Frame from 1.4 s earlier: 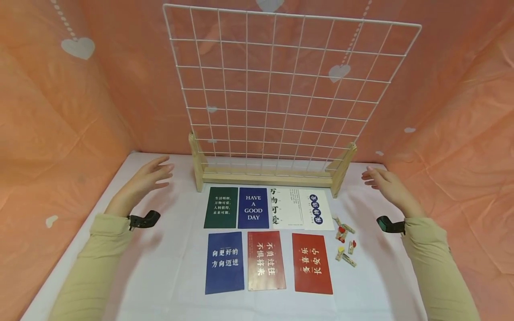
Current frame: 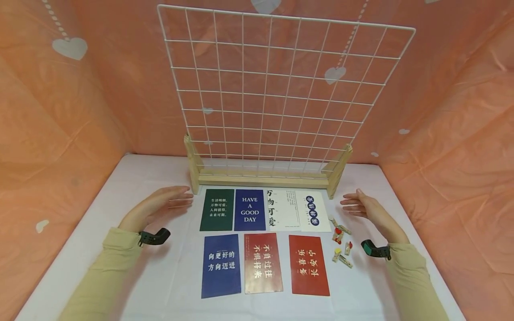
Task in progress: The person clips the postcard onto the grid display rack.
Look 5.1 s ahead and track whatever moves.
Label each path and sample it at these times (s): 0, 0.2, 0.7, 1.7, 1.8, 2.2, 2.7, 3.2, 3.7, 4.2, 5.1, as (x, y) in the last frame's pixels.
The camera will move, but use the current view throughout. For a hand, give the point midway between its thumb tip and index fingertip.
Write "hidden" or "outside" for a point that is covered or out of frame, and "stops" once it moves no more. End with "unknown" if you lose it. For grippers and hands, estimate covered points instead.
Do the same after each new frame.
left hand: (181, 193) (185, 193) (190, 193) (199, 194) (200, 194) (204, 194) (204, 195) (206, 195) (207, 196) (207, 198) (203, 198)
right hand: (346, 194) (345, 196) (341, 200) (338, 203) (337, 203) (336, 205) stops

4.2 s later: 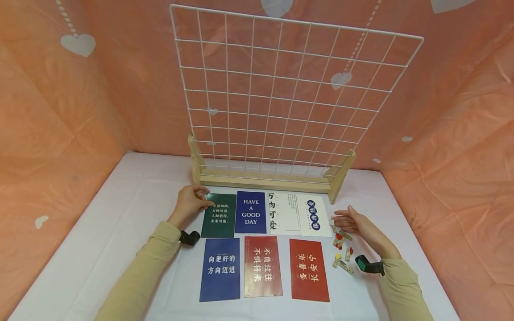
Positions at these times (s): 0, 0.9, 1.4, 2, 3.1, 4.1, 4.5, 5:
dark green postcard with white Chinese text: (218, 215) (219, 215) (219, 217) (220, 212) (219, 198) (217, 192) stops
left hand: (208, 199) (204, 199) (204, 199) (203, 194) (199, 179) (196, 175) stops
right hand: (337, 212) (336, 211) (336, 211) (336, 212) (331, 218) (328, 225) stops

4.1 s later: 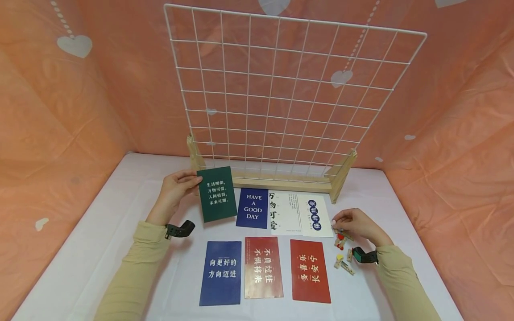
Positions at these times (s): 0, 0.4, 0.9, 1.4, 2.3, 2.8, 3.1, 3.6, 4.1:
dark green postcard with white Chinese text: (217, 193) (217, 194) (216, 195) (216, 194) (218, 186) (218, 182) (220, 178) (225, 172) (228, 163)
wooden clip with white heart: (336, 227) (335, 225) (335, 224) (337, 221) (332, 203) (315, 189) (306, 179) (292, 168) (282, 157)
left hand: (196, 176) (196, 176) (194, 176) (194, 176) (196, 166) (197, 162) (200, 158) (203, 153) (206, 144)
right hand: (330, 225) (330, 226) (331, 223) (333, 220) (327, 201) (310, 187) (301, 177) (289, 167) (278, 153)

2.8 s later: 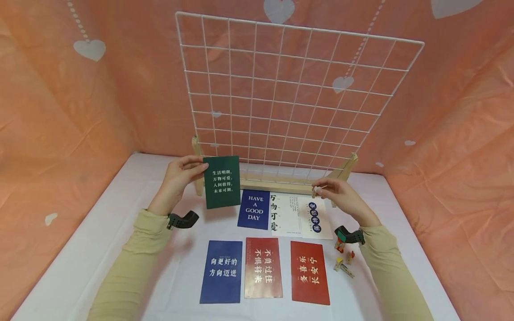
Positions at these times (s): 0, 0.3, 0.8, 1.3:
dark green postcard with white Chinese text: (222, 182) (223, 178) (228, 172) (231, 164)
wooden clip with white heart: (316, 191) (307, 180) (294, 170) (284, 158)
left hand: (202, 162) (204, 159) (208, 153) (210, 144)
right hand: (311, 189) (303, 179) (290, 168) (281, 155)

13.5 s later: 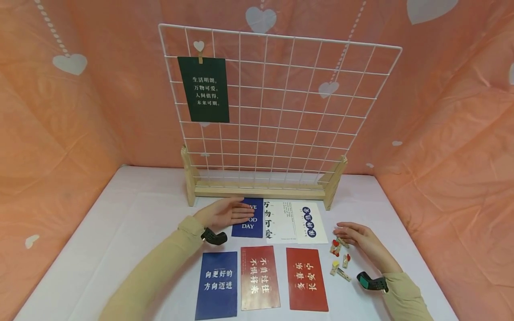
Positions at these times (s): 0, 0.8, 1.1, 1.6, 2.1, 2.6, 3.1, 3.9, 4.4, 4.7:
blue HAVE A GOOD DAY postcard: (248, 218) (247, 220) (247, 220) (247, 220) (247, 220) (247, 220) (247, 220) (238, 220) stops
left hand: (244, 203) (239, 198) (234, 197) (233, 201) (232, 202) (233, 203) (233, 203) (227, 205) stops

